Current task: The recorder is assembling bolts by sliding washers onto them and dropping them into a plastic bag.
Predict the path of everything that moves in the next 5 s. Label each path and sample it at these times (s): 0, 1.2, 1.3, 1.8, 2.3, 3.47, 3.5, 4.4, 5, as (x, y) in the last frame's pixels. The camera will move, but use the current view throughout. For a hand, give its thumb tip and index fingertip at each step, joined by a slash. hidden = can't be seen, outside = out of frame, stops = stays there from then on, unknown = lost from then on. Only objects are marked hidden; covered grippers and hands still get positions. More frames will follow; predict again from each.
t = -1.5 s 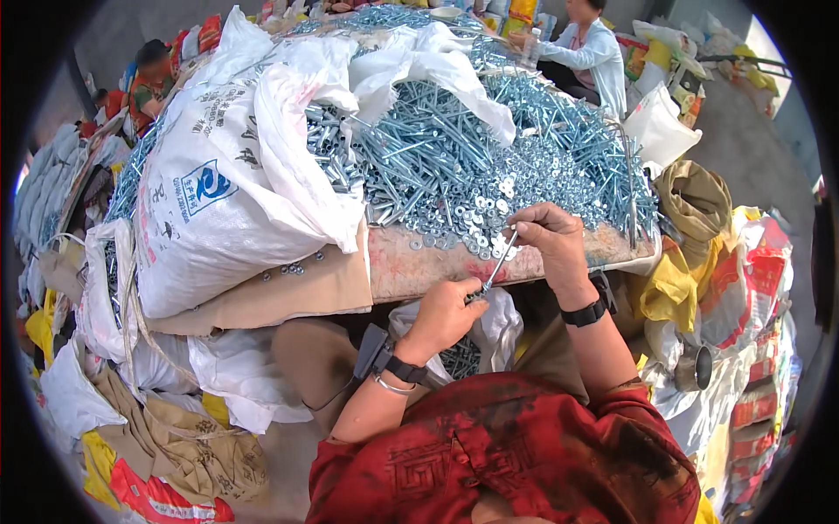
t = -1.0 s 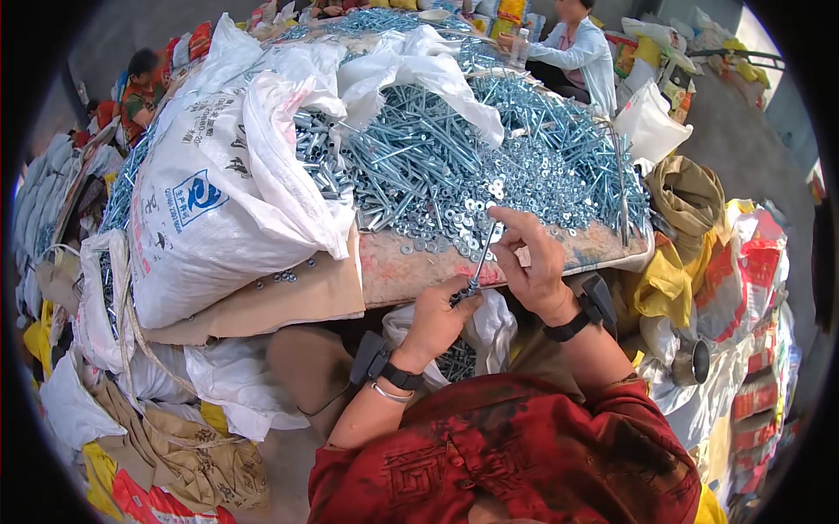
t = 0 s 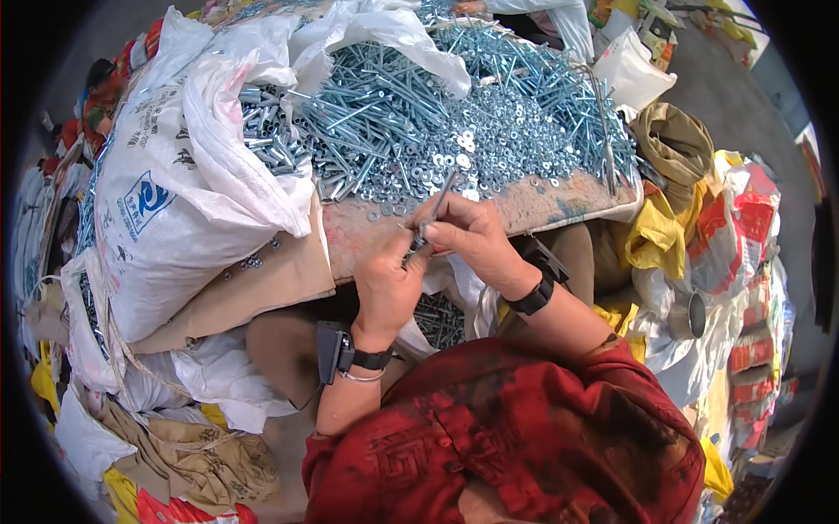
long silver bolt: (434, 214) (457, 221) (467, 221) (498, 271) hidden hidden hidden hidden hidden
long silver bolt: hidden hidden hidden hidden hidden (430, 220) (430, 224) (444, 286) (408, 229)
handful of short metal sleeves: (408, 257) (421, 262) (429, 251) (439, 295) (422, 262) (374, 250) (373, 249) (406, 268) (424, 281)
left hand: (430, 245)/(424, 232) (434, 260)/(427, 249) (430, 260)/(424, 250) (471, 315)/(461, 304) (449, 271)/(437, 264) (361, 221)/(380, 218) (360, 219)/(379, 216) (432, 263)/(436, 268) (429, 245)/(440, 249)
right hand: (427, 226)/(429, 231) (441, 219)/(443, 226) (442, 220)/(459, 234) (480, 285)/(493, 293) (449, 215)/(449, 209) (433, 215)/(435, 205) (426, 231)/(427, 220) (478, 284)/(482, 280) (452, 214)/(451, 197)

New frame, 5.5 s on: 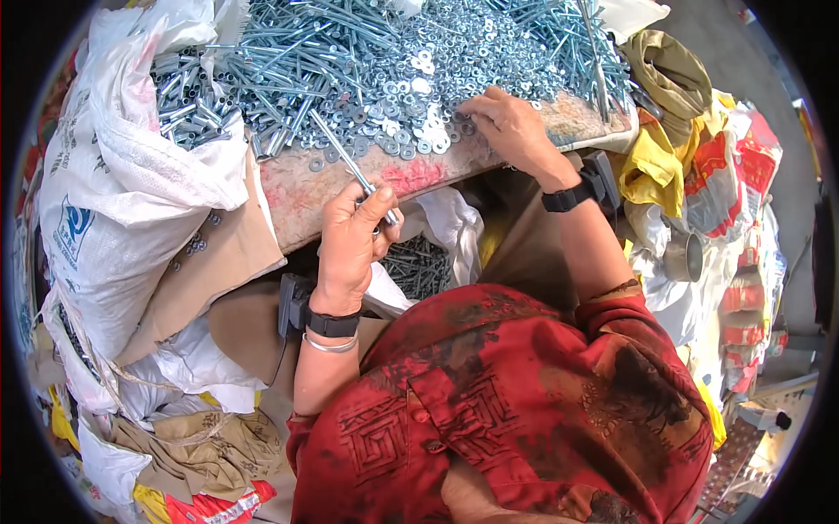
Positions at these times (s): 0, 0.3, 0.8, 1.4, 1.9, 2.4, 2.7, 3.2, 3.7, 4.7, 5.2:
long silver bolt: (351, 166) (348, 168) (348, 174) (431, 180) (460, 198) (409, 160) (400, 162) (405, 167) (419, 178) (379, 163) (430, 162)
handful of short metal sleeves: (376, 229) (372, 228) (369, 231) hidden hidden (390, 216) (384, 216) (385, 219) (394, 219) hidden hidden
left hand: (386, 186)/(389, 195) (379, 183)/(382, 200) (378, 184)/(382, 199) (411, 219)/(395, 219) (431, 229)/(417, 223) (423, 212)/(417, 219) (412, 213)/(408, 222) (410, 219)/(398, 224) (416, 213)/(404, 213) (378, 196)/(355, 210) (405, 209)/(388, 214)
right hand: (482, 115)/(469, 111) (478, 107)/(474, 104) (464, 121)/(470, 116) (466, 139)/(465, 143) (507, 165)/(489, 176) (458, 107)/(456, 99) (448, 110)/(443, 100) (451, 113)/(445, 110) (453, 142)/(437, 131) (441, 126)/(414, 146) (410, 149)/(415, 173)

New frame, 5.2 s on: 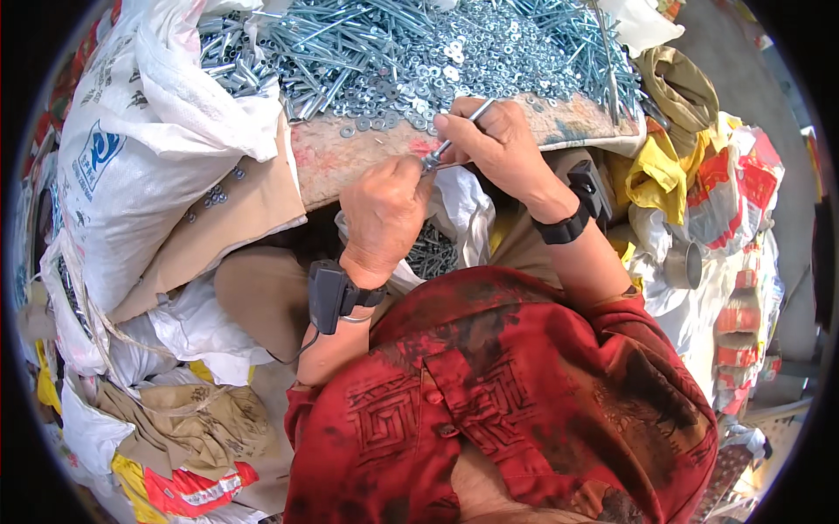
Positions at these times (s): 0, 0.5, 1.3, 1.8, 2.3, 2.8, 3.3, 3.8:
long silver bolt: (458, 134) (510, 187) hidden hidden hidden hidden hidden hidden
long silver bolt: hidden hidden (420, 50) (449, 123) (400, 123) (399, 154) (367, 154) (387, 134)
handful of short metal sleeves: hidden (432, 217) (345, 181) (337, 169) (359, 182) (346, 176) (362, 183) (403, 191)
left hand: (428, 177)/(413, 179) (458, 235)/(456, 227) (330, 149)/(338, 141) (325, 150)/(320, 139) (345, 151)/(351, 141) (329, 143)/(341, 142) (346, 138)/(361, 145) (414, 153)/(413, 163)
right hand: (443, 117)/(443, 141) (484, 195)/(495, 204) (453, 59)/(458, 56) (494, 96)/(479, 100) (453, 68)/(433, 79) (452, 108)/(433, 119) (402, 182)/(411, 210) (501, 103)/(492, 99)

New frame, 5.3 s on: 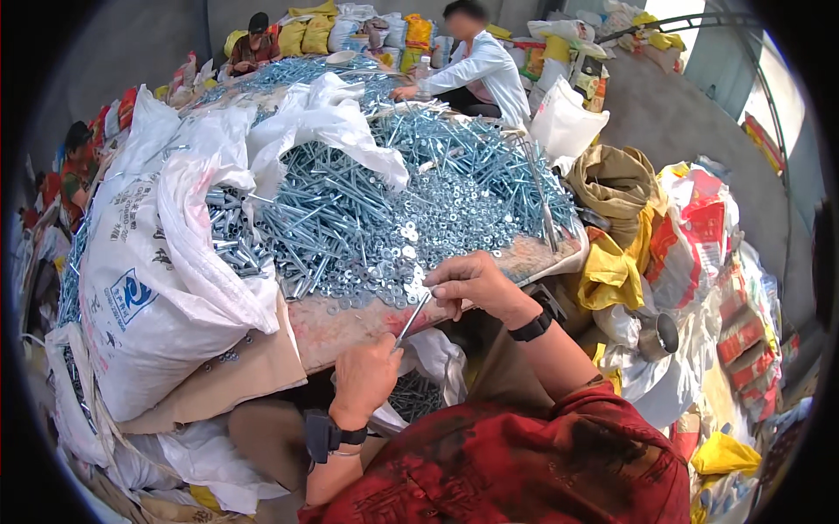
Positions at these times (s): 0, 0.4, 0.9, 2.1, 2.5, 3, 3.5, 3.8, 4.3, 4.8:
long silver bolt: (412, 321) (419, 324) (393, 308) (416, 312) (426, 317) (390, 296) (383, 294) (384, 293) (424, 315) (415, 324)
handful of short metal sleeves: hidden hidden hidden hidden hidden (379, 339) (374, 334) (375, 333) (400, 354) hidden
left hand: (401, 353)/(388, 353) (401, 354)/(391, 353) (401, 350)/(394, 352) (410, 354)/(396, 349) (417, 353)/(405, 346) (400, 335)/(391, 334) (394, 333)/(386, 338) (396, 329)/(387, 330) (417, 354)/(403, 352) (411, 356)/(397, 352)
right hand: (436, 292)/(434, 291) (438, 297)/(436, 301) (448, 241)/(449, 242) (423, 273)/(418, 278) (438, 285)/(435, 285) (492, 237)/(485, 250) (735, 213)/(737, 209) (775, 251)/(776, 249) (473, 277)/(468, 272) (432, 294)/(432, 284)

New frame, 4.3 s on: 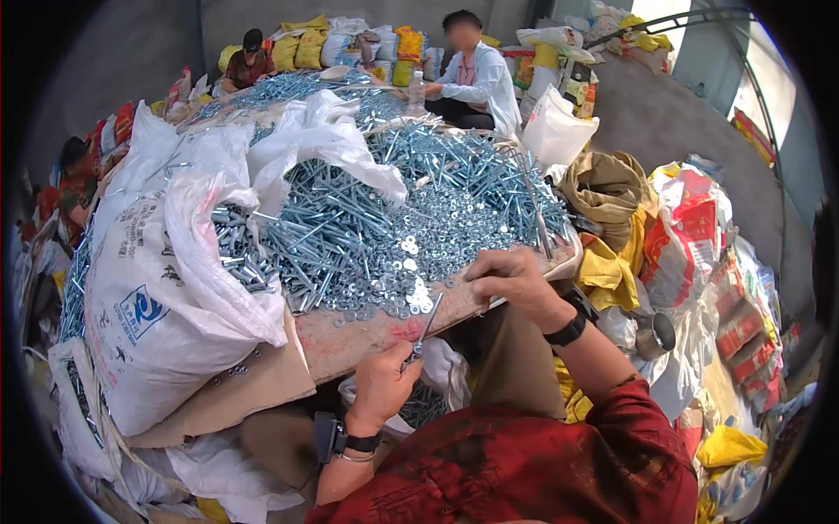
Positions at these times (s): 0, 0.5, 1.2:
long silver bolt: (429, 325) (420, 333) (404, 339)
left hand: (423, 362)/(409, 360) (417, 364)/(404, 361) (410, 348)/(403, 337)
right hand: (474, 287)/(469, 282) (436, 305)/(435, 295) (376, 337)/(361, 324)

